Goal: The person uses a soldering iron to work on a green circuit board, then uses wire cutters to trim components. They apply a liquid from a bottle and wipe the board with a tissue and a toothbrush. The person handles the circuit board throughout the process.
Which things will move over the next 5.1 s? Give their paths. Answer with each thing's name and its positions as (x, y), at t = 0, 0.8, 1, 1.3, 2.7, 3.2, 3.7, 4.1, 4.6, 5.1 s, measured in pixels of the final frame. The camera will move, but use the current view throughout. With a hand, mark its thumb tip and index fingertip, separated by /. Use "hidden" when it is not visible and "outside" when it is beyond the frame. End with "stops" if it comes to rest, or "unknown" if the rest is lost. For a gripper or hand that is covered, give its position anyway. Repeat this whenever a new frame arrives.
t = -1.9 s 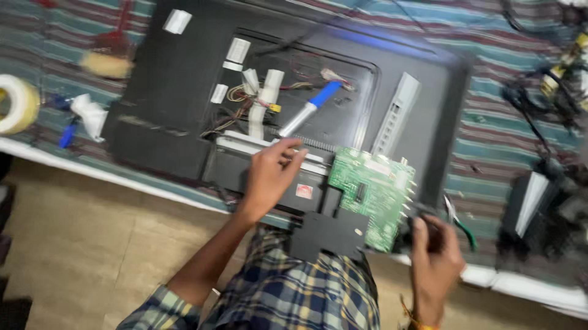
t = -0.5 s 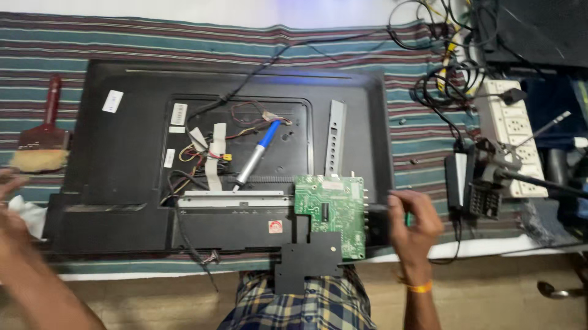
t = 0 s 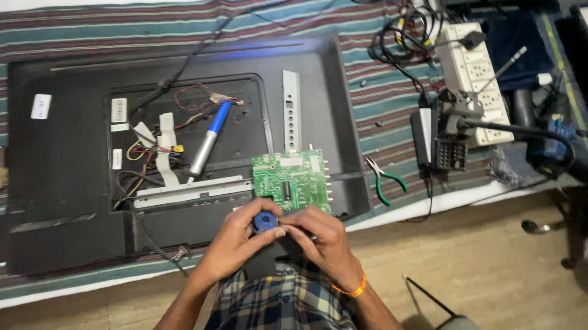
blue solder wire spool: (266, 222) (246, 205) (238, 209) (242, 208) (228, 198) (232, 198) (246, 178) (322, 143) hidden hidden
grey soldering iron: (487, 126) (508, 133) (492, 194) (459, 184) (454, 184) (447, 192) (416, 164) (395, 121) (401, 171) (407, 161)
black soldering iron stand: (454, 128) (454, 128) (454, 128) (454, 128) (454, 128) (454, 128) (405, 146) (391, 104) (396, 115) (395, 114)
left hand: (281, 232)/(275, 218) (259, 209)/(256, 202) (253, 210)/(251, 205) (257, 211)/(255, 204) (243, 194)/(241, 186) (248, 195)/(246, 185) (263, 176)/(260, 167) (324, 150)/(325, 140) (406, 108)/(412, 97) (406, 107)/(414, 93)
right hand: (284, 228)/(283, 219) (504, 113)/(501, 123) (496, 172)/(502, 164) (455, 164)/(459, 160) (468, 188)/(458, 182) (445, 154)/(467, 154) (387, 160)/(421, 147) (371, 121)/(400, 105) (390, 149)/(395, 147) (397, 134)/(396, 135)

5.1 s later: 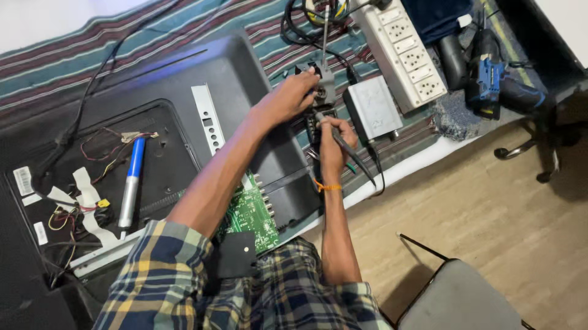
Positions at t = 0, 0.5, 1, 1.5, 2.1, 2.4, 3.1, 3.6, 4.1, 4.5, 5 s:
green circuit board with black plate: (248, 215) (248, 215) (248, 215) (248, 215) (236, 209) (247, 205) stops
blue solder wire spool: hidden hidden hidden (178, 137) (190, 246) (223, 231) stops
grey soldering iron: (344, 145) (358, 142) (368, 150) (354, 152) (313, 229) (301, 244) (289, 249) (290, 245) (290, 244) (288, 245) (294, 247)
left hand: (327, 91)/(331, 74) (326, 91)/(329, 74) (320, 89)/(322, 78) (195, 129)/(193, 123) (205, 231)/(197, 228) (235, 220)/(227, 220) (236, 220)/(228, 221) stops
right hand: (332, 116)/(332, 116) (335, 116)/(330, 116) (366, 132)/(362, 134) (369, 153)/(360, 156) (304, 223)/(303, 205) (288, 237)/(296, 223) (275, 240)/(280, 233) (274, 237)/(282, 230) (275, 237)/(282, 228) (273, 238)/(280, 230) (279, 240)/(286, 230)

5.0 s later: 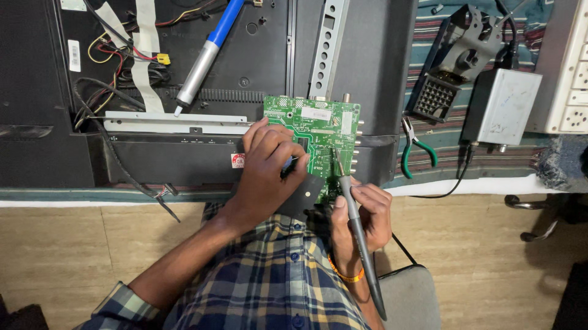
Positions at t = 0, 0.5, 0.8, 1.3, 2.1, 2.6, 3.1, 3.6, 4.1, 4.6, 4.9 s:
green circuit board with black plate: (314, 143) (314, 143) (313, 143) (313, 143) (323, 150) (296, 162) (306, 160) stops
blue solder wire spool: (288, 163) (289, 164) (289, 164) (284, 163) (256, 157) (239, 185) (259, 167) stops
grey soldering iron: (354, 213) (348, 209) (347, 209) (359, 217) (409, 176) (357, 151) (343, 211) (327, 209) stops
left hand: (308, 159)/(300, 156) (306, 158)/(300, 155) (306, 157)/(301, 155) (303, 155)/(296, 152) (274, 151)/(269, 154) (252, 177)/(248, 172) (275, 163)/(269, 161) stops
right hand: (340, 197)/(353, 192) (334, 194)/(346, 189) (333, 193)/(345, 187) (347, 201)/(361, 197) (401, 157)/(415, 152) (346, 134)/(360, 121) (328, 198)/(343, 194) (314, 199)/(322, 191) stops

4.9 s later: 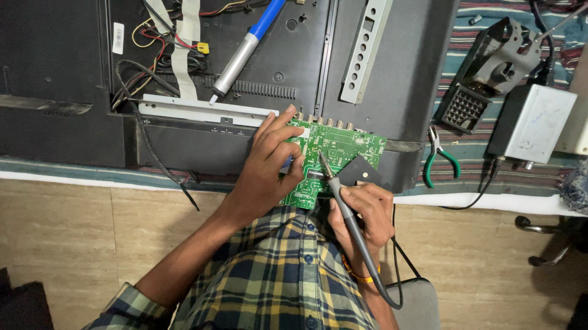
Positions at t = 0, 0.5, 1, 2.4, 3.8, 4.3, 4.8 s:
blue solder wire spool: (287, 164) (290, 165) (300, 173) (297, 171) hidden hidden (299, 173)
grey soldering iron: (346, 211) (356, 213) (363, 220) (348, 224) (394, 203) (394, 204) (397, 200)
left hand: (302, 159)/(297, 157) (305, 161)/(301, 158) (312, 166)/(308, 165) (310, 166)/(306, 162) (314, 170)/(311, 167) stops
right hand: (333, 199)/(344, 192) (343, 201)/(355, 198) (351, 205)/(361, 200) (339, 208)/(349, 204) (367, 194)/(374, 183) (367, 196)/(373, 185) (376, 192)/(388, 185)

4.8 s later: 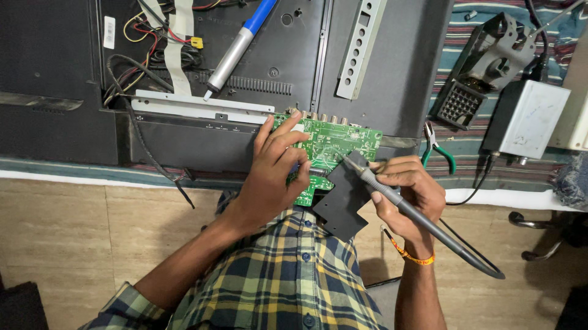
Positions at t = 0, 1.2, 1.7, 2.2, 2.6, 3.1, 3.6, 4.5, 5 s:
blue solder wire spool: (295, 170) (382, 65) stops
grey soldering iron: (393, 195) (560, 68) hidden hidden hidden hidden hidden hidden (528, 69)
wooden tool drawer with grey front: hidden hidden hidden (188, 165) (183, 165) (196, 204) (200, 211) (198, 212) (154, 215)
blue-handled wire cutters: hidden hidden hidden hidden hidden hidden hidden (126, 202) (195, 219)
left hand: (309, 167)/(304, 164) (383, 79)/(390, 58) (348, 90)/(339, 66) (104, 166)/(119, 168) (141, 168)/(154, 168) (148, 208)/(150, 201) (159, 244)/(157, 243) (150, 236)/(150, 236) (154, 227)/(185, 199)
right hand: (373, 188)/(384, 180) (520, 57)/(521, 61) (477, 92)/(511, 81) (294, 208)/(300, 196) (197, 190)/(209, 178) (178, 218)/(182, 210) (187, 181)/(188, 182) (127, 211)/(126, 196) (228, 232)/(215, 213)

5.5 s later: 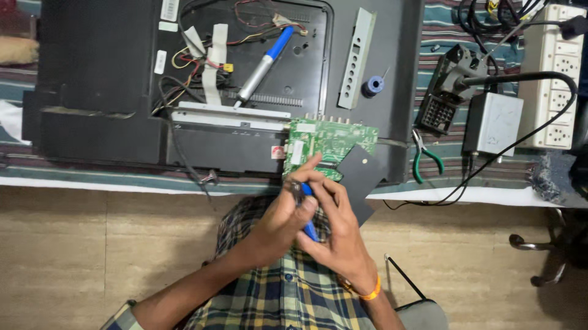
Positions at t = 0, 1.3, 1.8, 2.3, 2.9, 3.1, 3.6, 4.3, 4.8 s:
green circuit board with black plate: (329, 149) (328, 160) stops
blue-handled wire cutters: (306, 206) (353, 177) (345, 174) (345, 174) (344, 172) (345, 174) (377, 173) (385, 165) (392, 170)
left hand: (306, 199)/(316, 174) (317, 154)/(325, 134) (319, 144)/(324, 136) (318, 145)/(322, 139) (319, 146)/(325, 138) (320, 147)/(325, 139) (308, 126)/(307, 122) (240, 155)/(241, 144) (297, 165)/(292, 152)
right hand: (295, 232)/(311, 179) (351, 190)/(364, 157) (344, 190)/(357, 156) (342, 188)/(356, 159) (340, 184)/(353, 160) (341, 185)/(351, 163) (365, 181)/(385, 159) (373, 170)/(391, 152) (379, 177)/(398, 153)

